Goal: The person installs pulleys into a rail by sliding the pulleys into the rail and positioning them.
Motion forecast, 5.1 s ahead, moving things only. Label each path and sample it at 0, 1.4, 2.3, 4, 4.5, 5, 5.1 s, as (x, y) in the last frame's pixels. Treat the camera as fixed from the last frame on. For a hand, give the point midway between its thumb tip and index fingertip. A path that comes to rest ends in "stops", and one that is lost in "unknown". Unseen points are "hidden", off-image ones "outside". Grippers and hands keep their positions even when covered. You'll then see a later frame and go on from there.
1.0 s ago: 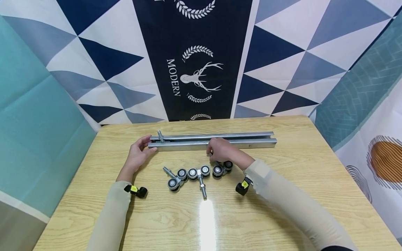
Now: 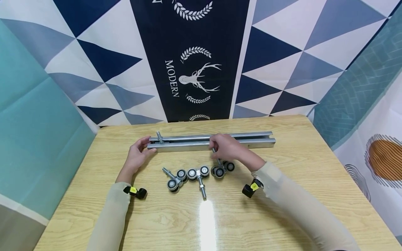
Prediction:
four-wheel metal pulley with bolt: (222, 167) (220, 168) (220, 168) (219, 166) (219, 163) (225, 158) (226, 157)
right hand: (218, 154) (220, 161) (222, 160) (223, 159) (224, 156) (230, 151) (232, 149)

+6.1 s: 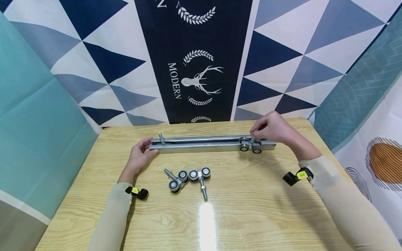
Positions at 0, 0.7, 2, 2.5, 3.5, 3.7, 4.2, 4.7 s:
four-wheel metal pulley with bolt: (251, 144) (267, 139) (288, 137) (286, 142) stops
right hand: (259, 134) (276, 128) (297, 126) (294, 131) (290, 132) (289, 132) (290, 135) (291, 135)

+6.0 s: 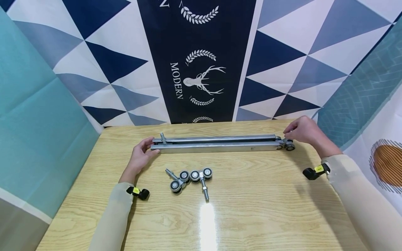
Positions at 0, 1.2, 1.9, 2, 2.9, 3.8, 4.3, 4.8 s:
four-wheel metal pulley with bolt: (285, 144) (276, 142) (272, 142) (270, 142) (252, 141) (233, 141) (217, 141) (201, 141)
right hand: (291, 135) (281, 132) (278, 132) (276, 132) (257, 132) (237, 133) (221, 134) (204, 134)

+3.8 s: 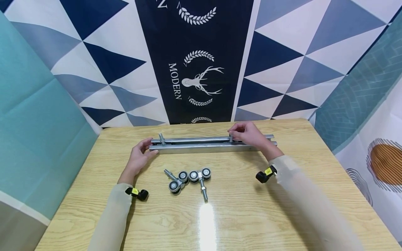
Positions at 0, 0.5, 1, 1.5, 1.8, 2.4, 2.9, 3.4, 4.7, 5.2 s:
four-wheel metal pulley with bolt: (231, 141) (215, 141) (200, 142) (194, 141) stops
right hand: (235, 133) (219, 134) (202, 134) (196, 134) (197, 134) (195, 135) (194, 136) (194, 133) (203, 148) (200, 161)

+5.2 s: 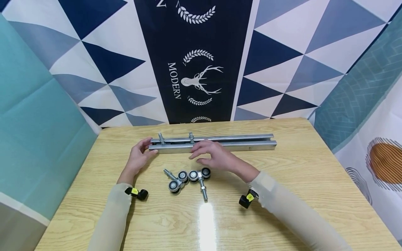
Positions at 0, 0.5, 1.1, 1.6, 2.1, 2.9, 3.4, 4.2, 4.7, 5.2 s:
four-wheel metal pulley with bolt: (200, 178) (200, 178) (200, 178) (200, 178) (200, 177) (201, 175) (202, 173) (203, 172) (203, 170) (203, 168)
right hand: (200, 161) (203, 173) (208, 184) (208, 192) (209, 199) (209, 197) (210, 189) (208, 180) (207, 174) (206, 168)

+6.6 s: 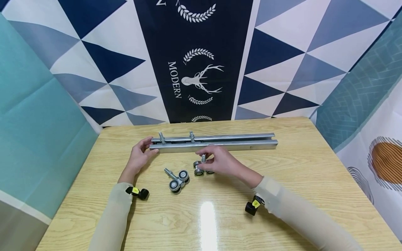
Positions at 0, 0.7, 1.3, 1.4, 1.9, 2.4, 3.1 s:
four-wheel metal pulley with bolt: (204, 167) (204, 168) (206, 167) (206, 167) (208, 163) (214, 158) (229, 151)
right hand: (203, 161) (206, 163) (209, 164) (210, 164) (213, 159) (219, 154) (234, 147)

